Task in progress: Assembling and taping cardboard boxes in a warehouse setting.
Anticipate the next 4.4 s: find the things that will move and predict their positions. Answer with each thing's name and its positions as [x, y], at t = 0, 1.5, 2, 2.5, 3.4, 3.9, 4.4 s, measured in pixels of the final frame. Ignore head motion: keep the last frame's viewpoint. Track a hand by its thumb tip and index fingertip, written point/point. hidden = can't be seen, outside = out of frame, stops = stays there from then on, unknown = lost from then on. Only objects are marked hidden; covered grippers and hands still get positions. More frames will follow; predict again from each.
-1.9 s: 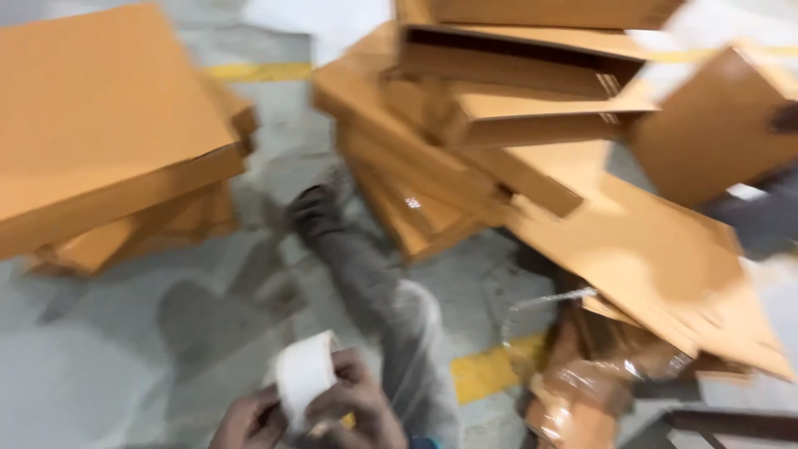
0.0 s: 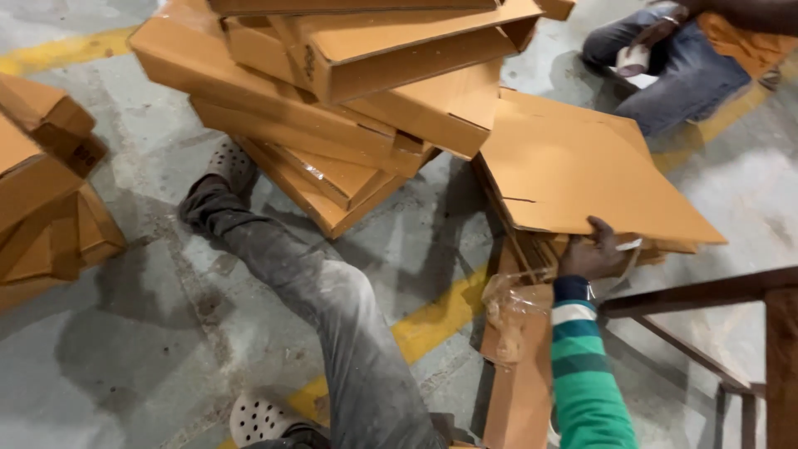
flattened cardboard box marked 696: [580, 168] outside outside outside outside outside outside
scrap of used packing tape: [517, 306] outside outside outside [232, 419] [334, 368] [352, 257]
left hand: [142, 442]/[158, 408] outside outside outside outside outside outside
right hand: [572, 232]/[585, 219] [230, 126]/[234, 96] [163, 212]/[156, 196] [27, 342]/outside [229, 412]/[192, 424] [372, 389]/[347, 389] [362, 243]/[354, 252]

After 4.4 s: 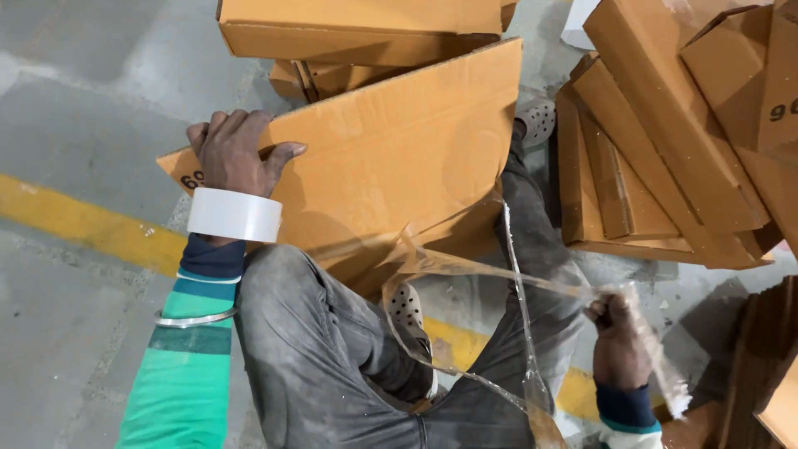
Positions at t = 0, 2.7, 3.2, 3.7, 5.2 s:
white tape roll: [234, 216] hidden hidden [207, 295] [351, 174]
flattened cardboard box marked 696: [374, 175] hidden hidden [342, 187] [374, 91]
scrap of used packing tape: [574, 296] [440, 330] [454, 340] [469, 303] [644, 315]
right hand: [623, 302]/[604, 300] [508, 378]/[535, 362] [525, 394]/[548, 386] [550, 394]/[564, 392] [658, 344]/[675, 335]

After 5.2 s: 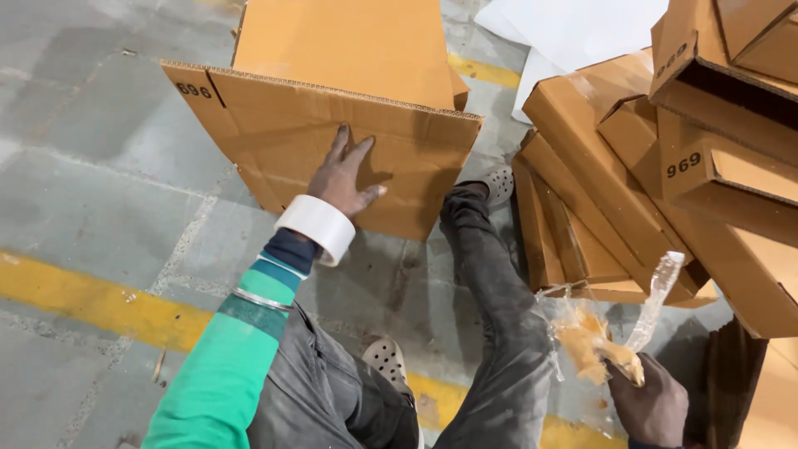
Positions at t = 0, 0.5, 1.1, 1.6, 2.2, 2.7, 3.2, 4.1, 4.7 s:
white tape roll: [317, 227] [314, 177] [389, 268] [434, 373] [400, 356] [388, 377] [388, 376] [405, 389] [403, 384]
flattened cardboard box marked 696: [334, 156] [341, 160] [317, 181] stops
scrap of used packing tape: [592, 339] [569, 342] [543, 317] [560, 313] [498, 308] [505, 321] [483, 323] [507, 345] [503, 338]
left hand: [382, 189]/[369, 136] [383, 117]/[350, 101] [491, 278]/[523, 206] [544, 402]/[558, 292] [482, 275]/[488, 259] [456, 302]/[462, 317] [440, 279]/[461, 268] [513, 364]/[507, 325] [485, 321]/[497, 303]
right hand: [608, 366]/[622, 355] [572, 363]/[585, 353] [558, 348]/[571, 331] [537, 349]/[547, 317] [439, 368]/[480, 295] [471, 318]/[494, 312] [466, 333]/[469, 304] [501, 333]/[472, 300] [509, 331]/[472, 298]

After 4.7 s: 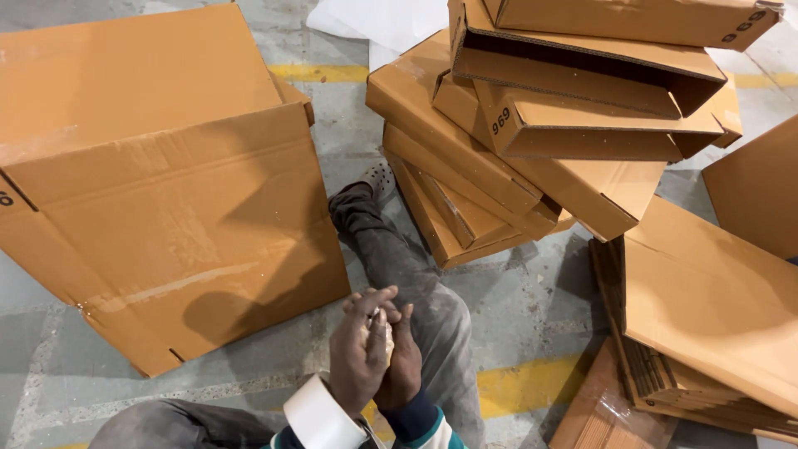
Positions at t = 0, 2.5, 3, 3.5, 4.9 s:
white tape roll: [323, 415] outside outside [169, 234] [156, 402]
flattened cardboard box marked 696: [185, 239] [185, 239] [185, 239] [185, 239] [230, 293]
scrap of used packing tape: [378, 337] outside hidden hidden hidden
left hand: [383, 315]/[388, 293] outside outside [213, 189]/[163, 124] [173, 305]/[136, 270]

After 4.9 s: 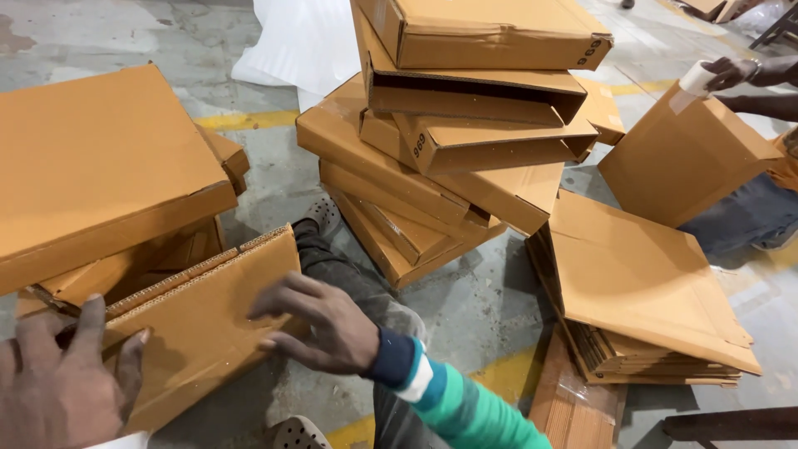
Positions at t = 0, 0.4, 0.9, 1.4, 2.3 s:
white tape roll: [122, 443] outside outside outside outside
flattened cardboard box marked 696: [187, 331] [180, 362] [62, 411] [75, 432] [168, 354]
left hand: [130, 344]/[87, 315] [144, 387]/[99, 341] [170, 398]/[128, 364] [219, 374]/[214, 363] [211, 366]/[150, 379]
right hand: [263, 343]/[256, 312] [147, 337]/[157, 318] [157, 314]/[171, 302] [188, 352]/[187, 341] [244, 313]/[262, 297]

